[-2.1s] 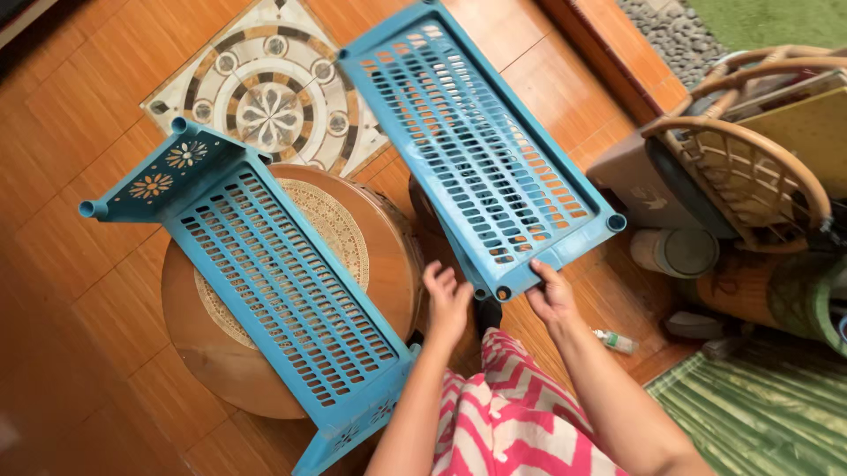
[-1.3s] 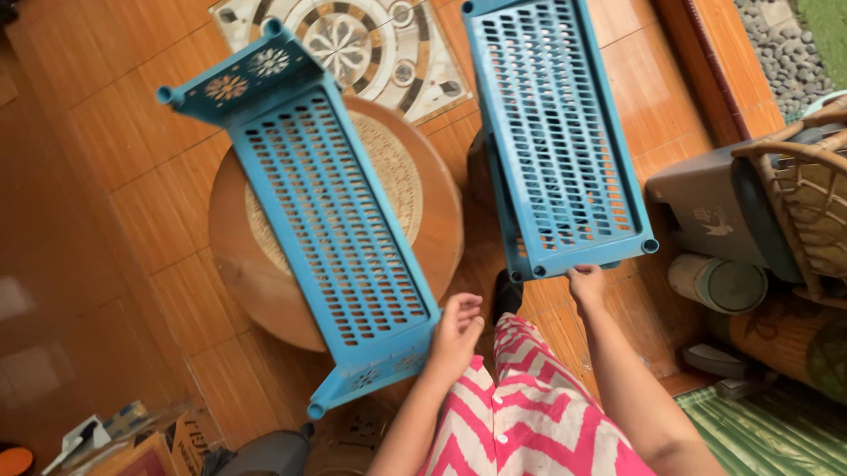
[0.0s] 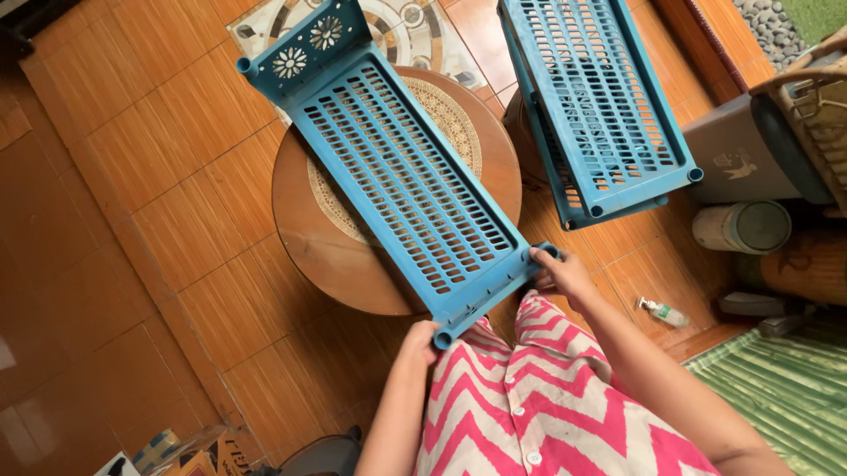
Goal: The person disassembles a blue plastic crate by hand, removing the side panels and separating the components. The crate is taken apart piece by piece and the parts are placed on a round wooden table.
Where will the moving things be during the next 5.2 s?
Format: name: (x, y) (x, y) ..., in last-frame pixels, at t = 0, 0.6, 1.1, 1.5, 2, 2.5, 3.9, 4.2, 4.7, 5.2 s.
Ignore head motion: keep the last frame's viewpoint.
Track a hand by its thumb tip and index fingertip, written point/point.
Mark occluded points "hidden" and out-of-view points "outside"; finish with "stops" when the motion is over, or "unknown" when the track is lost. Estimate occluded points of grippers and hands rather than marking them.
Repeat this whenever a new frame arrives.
blue slotted plastic shelf: (405, 182) (402, 178) (395, 187) (387, 177) (388, 170) (380, 174) (379, 164) (383, 158) (385, 164) (389, 171)
blue side panel with flower cutouts: (492, 294) (492, 297) (519, 267) (536, 173) (536, 159) (530, 151) (638, 62) (566, 69) (581, 104) (581, 104)
blue side panel with flower cutouts: (307, 50) (299, 50) (256, 95) (227, 147) (233, 147) (228, 141) (228, 141) (228, 141) (228, 141) (232, 150)
left hand: (446, 324)/(454, 320) (408, 261)/(392, 257) (403, 244)/(388, 250) (427, 228)/(423, 234) (504, 240)/(502, 215) (507, 237)/(504, 210) (506, 233)/(513, 208) (525, 227)/(530, 205) (543, 216)/(546, 198) (441, 225)/(439, 209)
right hand: (537, 255)/(541, 265) (491, 297)/(487, 298) (519, 265)/(517, 267) (544, 165)/(555, 154) (529, 214)/(551, 242) (528, 235)/(531, 221) (598, 128)/(608, 118) (600, 143)/(599, 126) (644, 131)/(630, 113) (521, 219)/(509, 214)

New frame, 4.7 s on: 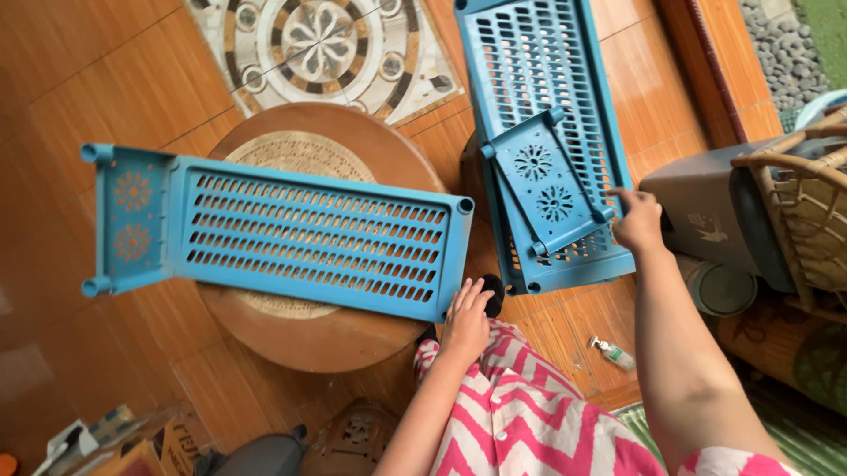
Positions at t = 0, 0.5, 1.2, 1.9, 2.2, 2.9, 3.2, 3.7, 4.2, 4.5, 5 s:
blue slotted plastic shelf: (315, 242) (317, 248) (339, 235) (303, 251) (299, 267) (301, 262) (308, 255) (309, 252) (306, 261) stops
blue side panel with flower cutouts: (131, 218) (138, 222) (167, 206) (185, 271) (191, 324) (204, 334) (205, 332) (211, 330) (196, 336) (221, 300) (208, 303)
left hand: (482, 315)/(489, 294) (371, 311)/(370, 295) (168, 279)/(121, 276) (174, 343)/(152, 344) (205, 393)/(183, 395) (241, 379)/(243, 381) (240, 383)/(244, 384) (264, 374)/(262, 378) (208, 355)/(203, 345) (203, 309)/(184, 309) (193, 324)/(195, 321)
right hand: (619, 224)/(608, 200) (459, 314)/(447, 306) (372, 304)/(366, 290) (404, 292)/(392, 269) (383, 300)/(380, 284) (280, 380)/(264, 354) (281, 377)/(273, 347) (291, 369)/(276, 341) (310, 337)/(297, 325) (272, 308)/(256, 292) (246, 300)/(232, 277)

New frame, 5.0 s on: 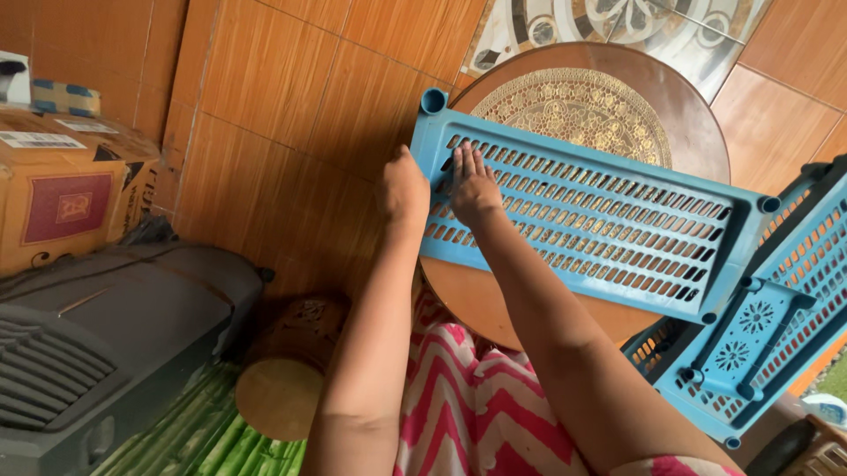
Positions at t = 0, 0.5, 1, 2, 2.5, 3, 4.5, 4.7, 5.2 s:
blue side panel with flower cutouts: (423, 152) (392, 161) (410, 169) (467, 160) (414, 182) (607, 260) (758, 334) (740, 328) (741, 333)
left hand: (410, 166)/(406, 161) (375, 178)/(364, 182) (403, 184)/(386, 159) (402, 226)/(405, 232) (431, 266)/(435, 268) (525, 309)/(524, 303) (711, 396)/(706, 378) (684, 402)/(677, 387) (593, 335)/(590, 326)
right hand: (456, 184)/(460, 148) (448, 172)/(462, 134) (423, 249)/(418, 220) (415, 267)/(411, 231) (459, 288)/(454, 267) (536, 318)/(534, 305) (760, 411)/(762, 415) (764, 396)/(764, 398) (653, 307)/(641, 304)

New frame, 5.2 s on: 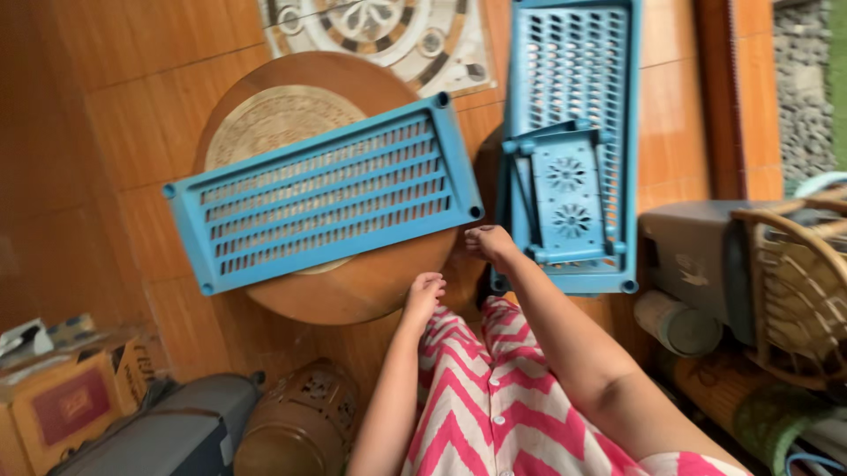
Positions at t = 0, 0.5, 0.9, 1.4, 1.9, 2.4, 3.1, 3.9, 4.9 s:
blue slotted plastic shelf: (326, 193) (321, 187) (313, 205) (330, 195) (529, 175) (612, 153) (583, 145) (576, 154) (590, 166)
left hand: (438, 282)/(440, 276) (386, 296)/(390, 291) (346, 273)/(357, 266) (341, 273)/(339, 257) (474, 244)/(477, 218) (552, 193)/(552, 172) (516, 213)/(495, 187) (514, 223)/(502, 216) (510, 223)/(503, 208)
right hand: (469, 230)/(465, 233) (438, 209)/(445, 223) (424, 244)/(425, 238) (425, 354)/(422, 324) (643, 362)/(616, 332) (618, 332)/(603, 314) (577, 309)/(574, 305) (551, 298)/(549, 297) (573, 317)/(580, 307)

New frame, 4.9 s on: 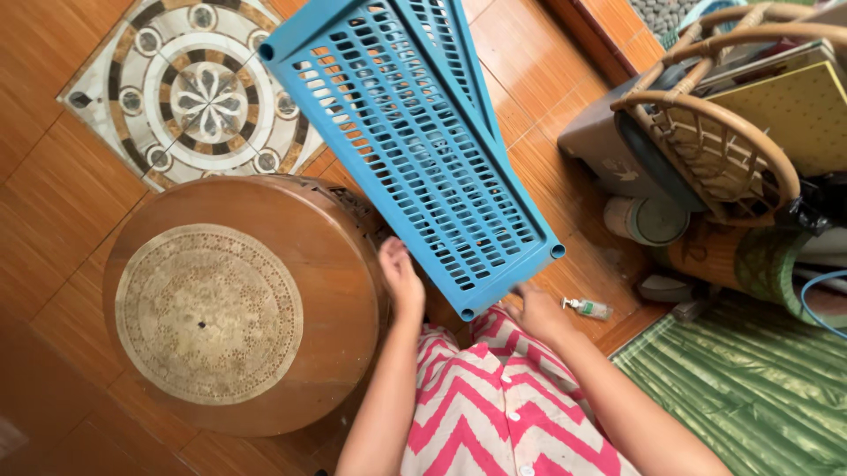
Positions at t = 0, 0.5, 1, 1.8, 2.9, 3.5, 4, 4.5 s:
blue slotted plastic shelf: (413, 148) (413, 148) (413, 148) (413, 148) (413, 148) (451, 162) (445, 152) (435, 162)
left hand: (404, 251)/(394, 239) (395, 332)/(422, 326) (330, 340)/(329, 341) (390, 360)/(352, 346) (405, 357)/(409, 342) (452, 266)/(430, 256) (447, 259)/(431, 254) (457, 280)/(440, 268)
right hand: (509, 302)/(514, 285) (444, 347)/(437, 312) (518, 316)/(520, 303) (564, 316)/(567, 293) (571, 309)/(577, 293) (557, 230)/(565, 203) (550, 222)/(556, 210) (557, 224)/(561, 217)

